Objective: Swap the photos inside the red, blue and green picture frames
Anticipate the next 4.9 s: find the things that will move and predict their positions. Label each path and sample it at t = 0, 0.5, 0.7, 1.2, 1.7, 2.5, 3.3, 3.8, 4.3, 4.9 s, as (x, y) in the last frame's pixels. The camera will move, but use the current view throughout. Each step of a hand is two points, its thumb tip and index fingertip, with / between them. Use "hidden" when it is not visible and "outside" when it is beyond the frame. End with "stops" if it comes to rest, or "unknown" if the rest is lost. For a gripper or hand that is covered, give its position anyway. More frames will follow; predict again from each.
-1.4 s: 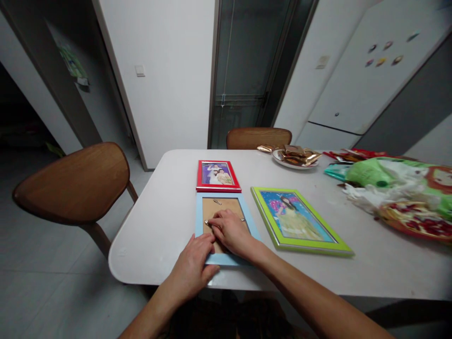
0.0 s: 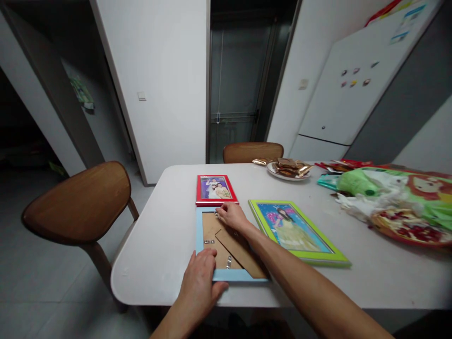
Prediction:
light blue picture frame: (227, 243) (249, 221) (265, 214) (297, 218) (296, 222) stops
larger red picture frame: (215, 188) (215, 188) (215, 188) (215, 188) (215, 188) (217, 205) (229, 249) (228, 251) (227, 251) (223, 251)
purple wedding photo with cream back: (215, 188) (215, 188) (215, 188) (215, 188) (215, 188) (217, 202) hidden hidden hidden hidden
left hand: (222, 282)/(222, 265) (241, 261)/(238, 253) (266, 242)/(242, 214) (292, 246)/(277, 224) (259, 233)/(246, 216) (206, 215)/(209, 212) (253, 295)/(262, 276) (221, 297)/(218, 278) (219, 297)/(216, 285) (220, 297)/(218, 279)
right hand: (220, 209)/(222, 210) (249, 232)/(239, 232) (277, 222)/(270, 217) (319, 215)/(311, 211) (280, 205)/(277, 199) (218, 224)/(217, 217) (251, 247)/(244, 226) (251, 249)/(243, 239) (239, 236)/(235, 237) (224, 272)/(220, 273)

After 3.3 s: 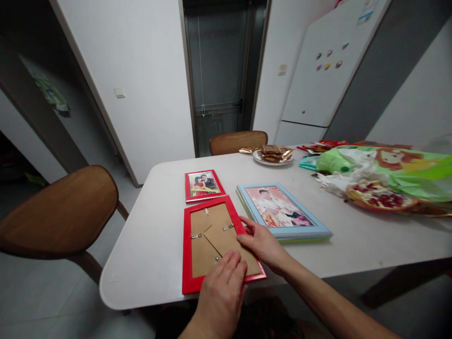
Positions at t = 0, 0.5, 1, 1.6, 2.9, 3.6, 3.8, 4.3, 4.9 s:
larger red picture frame: (218, 241) (217, 243) (217, 243) (211, 243) (213, 244) (220, 251) (220, 251) (217, 243) (219, 242)
brown backing board with stand: (218, 239) (216, 242) (215, 241) (209, 240) (212, 243) (207, 235) (190, 238) (158, 250) (157, 250)
left hand: (240, 282)/(248, 263) (213, 288)/(209, 270) (211, 288)/(206, 277) (211, 288)/(208, 272) (211, 289)/(208, 277) (197, 252)/(189, 232) (179, 241)/(172, 226) (146, 253)/(142, 239) (175, 255)/(173, 236)
right hand: (237, 236)/(230, 217) (239, 238)/(232, 229) (227, 227)/(224, 228) (213, 264)/(211, 265) (206, 226)/(206, 220) (213, 243)/(211, 232) (204, 244)/(202, 231) (235, 233)/(232, 220) (238, 229)/(236, 210)

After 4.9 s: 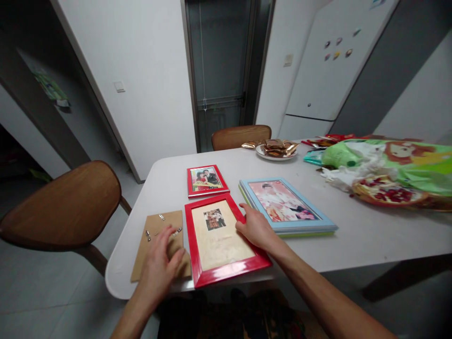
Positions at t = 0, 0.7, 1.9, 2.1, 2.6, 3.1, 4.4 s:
brown backing board with stand: (160, 243) (147, 244) (147, 244) (147, 244) (147, 244) (147, 244) (133, 274)
purple wedding photo with cream back: (220, 234) (185, 226) (180, 219) (187, 218) (223, 231) (221, 228) (218, 241)
left hand: (179, 247)/(176, 230) (181, 242)/(172, 218) (184, 247)/(188, 218) (183, 232)/(180, 215) (203, 252)/(197, 228) (212, 259)/(208, 236) (156, 286)/(150, 257)
right hand: (241, 222)/(238, 204) (239, 219)/(234, 203) (190, 213)/(196, 189) (202, 214)/(202, 203) (236, 218)/(228, 206) (230, 214)/(225, 208) (159, 278)/(168, 256)

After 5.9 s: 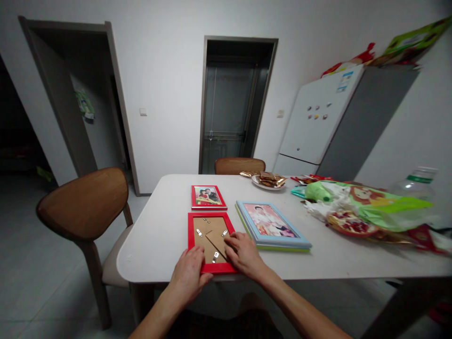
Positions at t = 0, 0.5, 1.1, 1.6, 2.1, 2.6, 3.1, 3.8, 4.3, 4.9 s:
larger red picture frame: (213, 241) (216, 244) (213, 244) (214, 248) (214, 250) (213, 251) (209, 228) (266, 211) (271, 218) (273, 220)
brown backing board with stand: (213, 239) (213, 243) (208, 243) (209, 246) (208, 250) (206, 250) (212, 226) hidden hidden hidden
purple wedding photo with cream back: hidden hidden hidden hidden hidden hidden hidden (266, 210) (272, 217) (273, 219)
left hand: (210, 276)/(206, 253) (210, 277)/(206, 255) (209, 279)/(205, 257) (206, 285)/(205, 258) (207, 290)/(204, 263) (210, 294)/(204, 261) (207, 255)/(206, 239) (254, 228)/(249, 218) (257, 232)/(249, 221) (200, 227)/(192, 218)
right hand: (227, 246)/(223, 239) (228, 239)/(227, 241) (217, 266)/(209, 266) (198, 243)/(195, 244) (204, 230)/(202, 229) (205, 220)/(207, 223) (230, 233)/(225, 234) (280, 210)/(276, 203) (256, 208)/(251, 206) (207, 217)/(204, 208)

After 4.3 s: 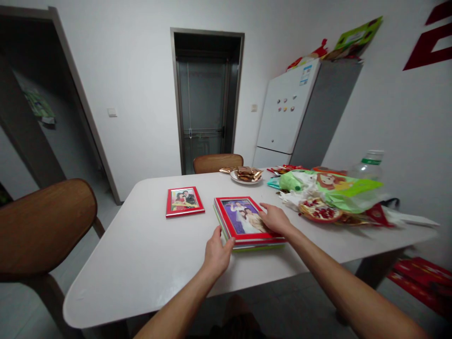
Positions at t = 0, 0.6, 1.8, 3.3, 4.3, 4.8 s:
smaller red picture frame: (184, 201) (185, 205) (162, 236) (177, 258) (179, 262) (181, 262)
colorful couple photo with white back: (184, 200) (185, 203) (159, 231) hidden hidden hidden
left hand: (230, 238)/(223, 226) (170, 240)/(163, 230) (158, 272)/(142, 246) (162, 306)/(165, 287) (161, 314)/(165, 291) (160, 316)/(163, 295)
right hand: (229, 211)/(225, 208) (181, 226)/(178, 216) (186, 254)/(186, 236) (171, 276)/(168, 274) (159, 256)/(161, 260) (178, 236)/(179, 236)

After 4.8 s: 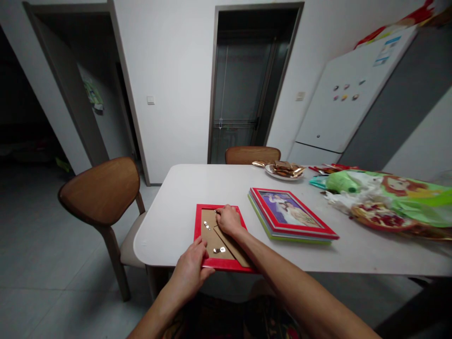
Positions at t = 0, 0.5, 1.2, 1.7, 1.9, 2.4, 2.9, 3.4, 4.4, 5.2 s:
smaller brown backing board with stand: (220, 234) (220, 234) (184, 228) (176, 235) (165, 236) stops
colorful couple photo with white back: hidden hidden (220, 234) (226, 232) (227, 229) (197, 222) (197, 234) (199, 233) (233, 233) (227, 234)
left hand: (210, 269)/(212, 255) (211, 269)/(212, 257) (169, 231)/(168, 222) (162, 236)/(159, 223) (204, 240)/(201, 222) (189, 227)/(188, 212) (180, 247)/(178, 236) (197, 254)/(196, 231) (220, 258)/(218, 240) (225, 264)/(224, 247)
right hand: (218, 213)/(217, 214) (223, 242)/(224, 233) (223, 225)/(222, 215) (246, 229)/(246, 216) (247, 223)/(247, 207) (248, 225)/(245, 212) (248, 231)/(248, 227) (213, 230)/(215, 215) (244, 223)/(235, 216) (237, 223)/(241, 221)

